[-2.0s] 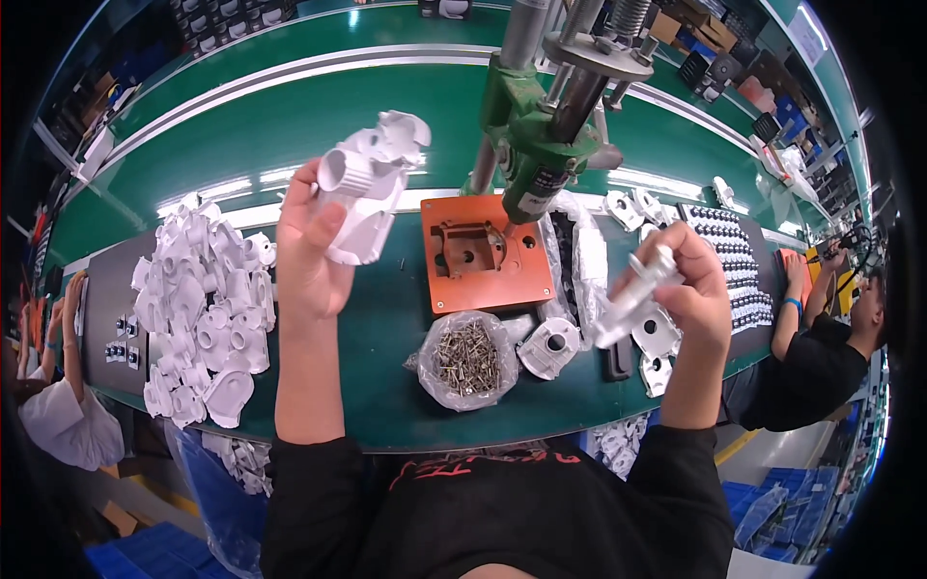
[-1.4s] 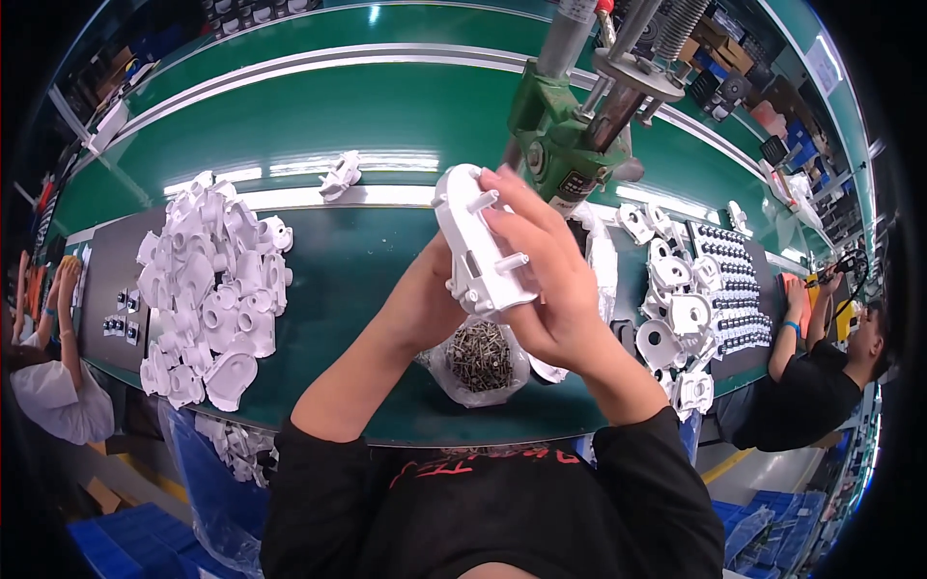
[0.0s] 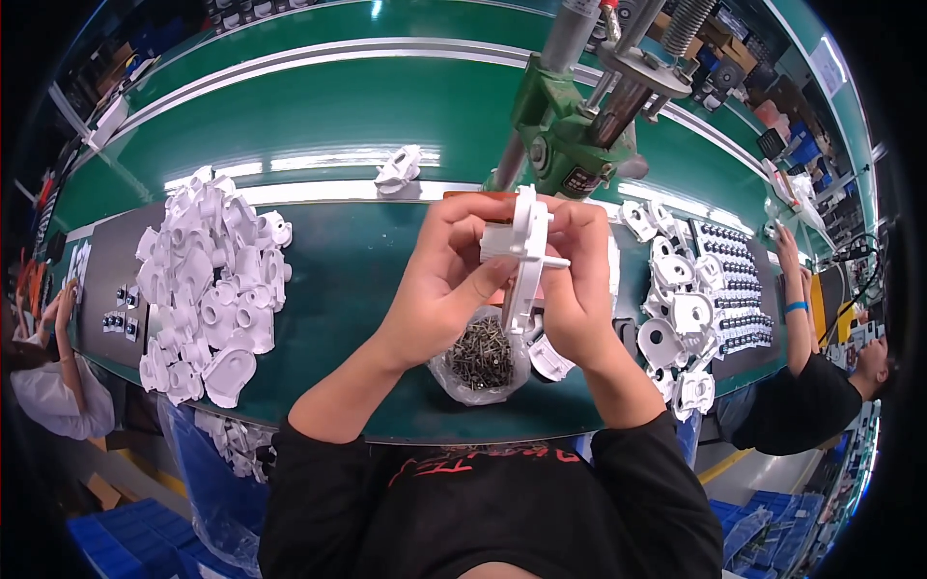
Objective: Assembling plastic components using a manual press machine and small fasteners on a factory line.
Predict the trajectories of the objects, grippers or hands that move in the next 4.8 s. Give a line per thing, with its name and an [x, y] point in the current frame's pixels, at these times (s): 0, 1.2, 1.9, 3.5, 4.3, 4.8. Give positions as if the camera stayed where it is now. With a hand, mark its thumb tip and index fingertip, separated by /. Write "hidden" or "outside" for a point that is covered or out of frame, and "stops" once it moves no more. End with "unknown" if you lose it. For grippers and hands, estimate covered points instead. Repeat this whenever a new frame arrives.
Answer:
small black plastic insert: hidden hidden [581, 238] [522, 244] stops
left hand: [510, 258]/[499, 207] [491, 261]/[498, 248] [502, 262]/[497, 251] [492, 277]/[493, 252] [486, 284]/[490, 231] [488, 280]/[492, 249]
right hand: [536, 257]/[545, 221] [617, 242]/[612, 237] [579, 251]/[583, 238] [528, 247]/[530, 232] [525, 262]/[523, 245] [512, 319]/[506, 305]

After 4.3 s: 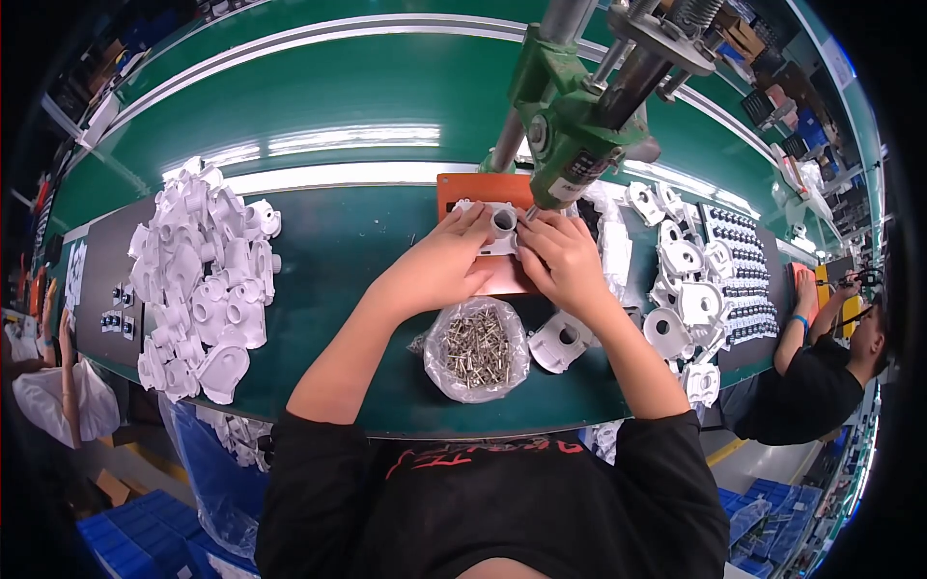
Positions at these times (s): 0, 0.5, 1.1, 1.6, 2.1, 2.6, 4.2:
small metal pin: hidden hidden hidden [494, 324] [538, 234] [529, 224] hidden
left hand: [484, 272]/[487, 215] [486, 269]/[490, 235] [490, 270]/[494, 233] [490, 269]/[494, 233] [491, 266]/[504, 239] [492, 265]/[508, 241] [500, 263]/[505, 249]
right hand: [526, 249]/[523, 231] [510, 312]/[504, 298] [490, 333]/[484, 316] [489, 329]/[487, 319] [544, 244]/[544, 239] [535, 228]/[535, 218] [664, 21]/[662, 5]

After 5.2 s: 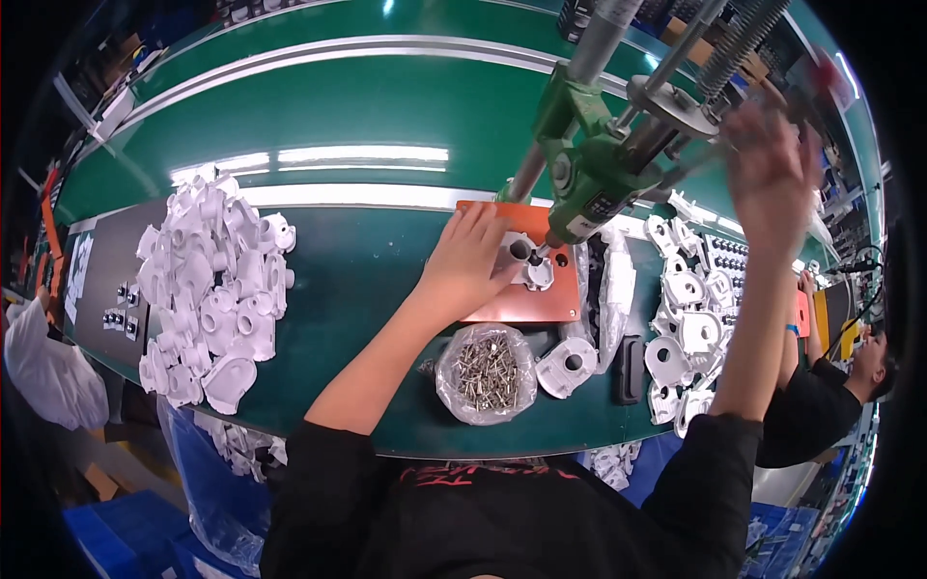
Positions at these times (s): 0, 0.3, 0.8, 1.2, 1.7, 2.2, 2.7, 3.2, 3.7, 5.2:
white plastic housing with tube socket: [520, 256] [524, 262] [363, 152] [308, 149] stops
white plastic housing with tube socket: hidden hidden hidden [269, 232] [361, 198] [517, 268] [538, 300] [532, 279] [532, 263] [522, 258]
white plastic cover plate: [660, 234] [660, 234] [660, 234] [651, 243] [654, 227] [583, 353] [580, 304] [546, 303] hidden hidden
white plastic cover plate: hidden hidden hidden hidden hidden [622, 304] [596, 291] [588, 296] [599, 308] [599, 308]
press lever with red knob: [713, 153] [642, 51] [642, 51] [642, 51] [642, 51] [642, 51] [642, 51] hidden hidden hidden
left hand: [516, 266]/[511, 235] [503, 277]/[511, 245] [418, 187]/[395, 155] [297, 247]/[277, 226] [314, 203]/[320, 186] [512, 237]/[501, 212] [554, 275]/[528, 224] [502, 305]/[515, 284] [509, 281]/[511, 272] [509, 283]/[505, 270]
right hand: [791, 129]/[754, 124] [682, 147]/[661, 147] [660, 240]/[671, 213] [654, 251]/[661, 221] [646, 234]/[665, 197] [602, 340]/[619, 233] [542, 357]/[578, 224] [626, 306]/[613, 276] [591, 261]/[592, 256] [593, 259]/[601, 255]

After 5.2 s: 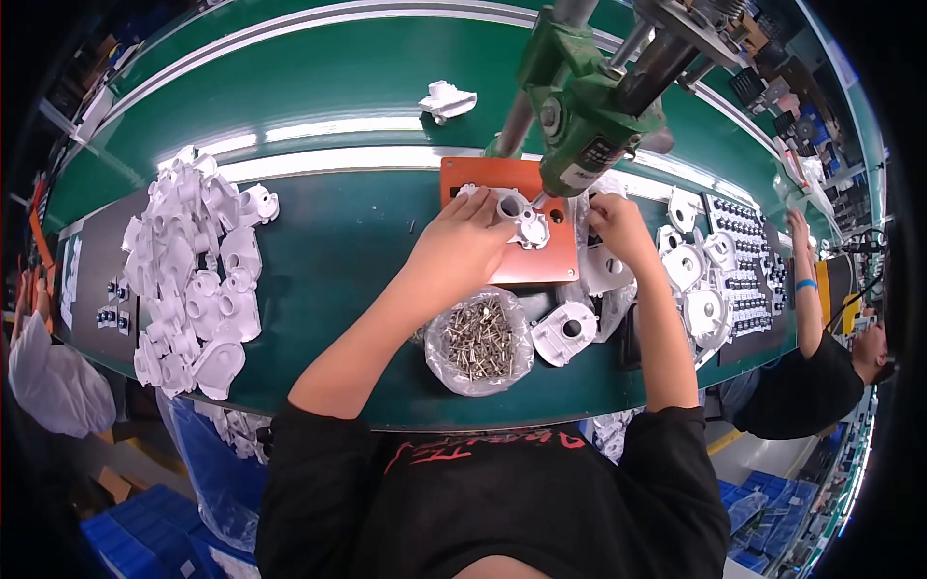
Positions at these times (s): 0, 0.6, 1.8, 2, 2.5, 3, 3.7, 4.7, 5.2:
white plastic housing with tube socket: [513, 214] [511, 214] [513, 213] [512, 212] [514, 212] [510, 211] [511, 211] [533, 218] [509, 217]
press lever with red knob: hidden hidden hidden hidden hidden hidden hidden [754, 112] [736, 158]
small black plastic insert: [594, 217] [535, 214] stops
small metal pin: hidden hidden [489, 302] [543, 231] [538, 207] [533, 208] [531, 210] hidden hidden
left hand: [501, 241]/[496, 228] [500, 243]/[500, 226] [499, 242]/[499, 220] [497, 243]/[501, 224] [500, 245]/[502, 226] [500, 244]/[501, 226] [496, 240]/[502, 220] [517, 250]/[515, 233] [502, 223]/[494, 187]
right hand: [590, 215]/[598, 211] [546, 211]/[542, 203] [503, 305]/[497, 293] [550, 247]/[547, 235] [541, 206]/[541, 199] [537, 209]/[540, 201] [551, 236]/[536, 212] unknown

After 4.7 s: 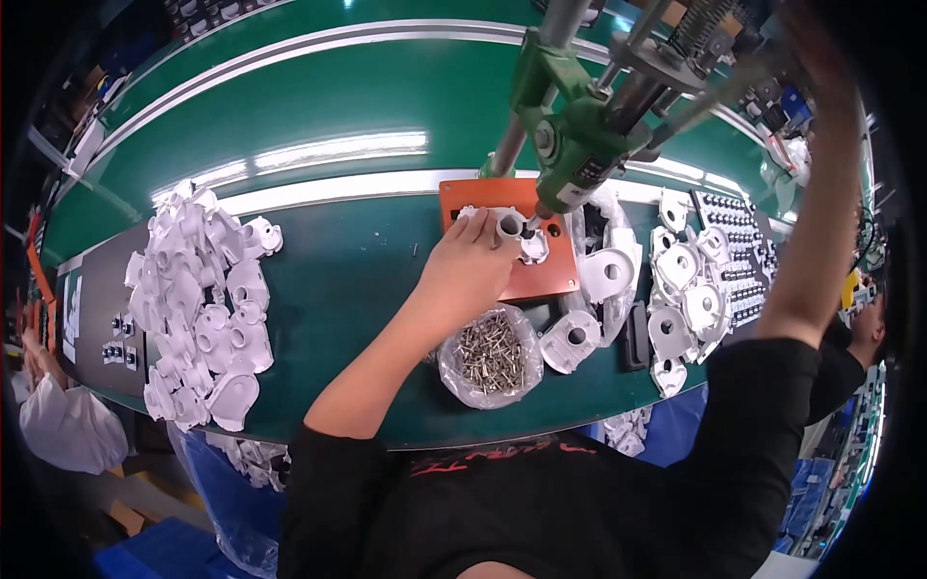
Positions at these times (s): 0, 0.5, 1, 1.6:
white plastic housing with tube socket: [514, 233] [491, 235] [457, 215] [283, 150]
press lever with red knob: [713, 97] [699, 147] [594, 1] [594, 1]
left hand: [503, 265]/[498, 250] [485, 242]/[473, 208] [442, 206]/[433, 192] [267, 228]/[244, 222]
right hand: [775, 3]/outside [806, 128]/[763, 108] [666, 176]/[650, 163] [593, 271]/[594, 240]

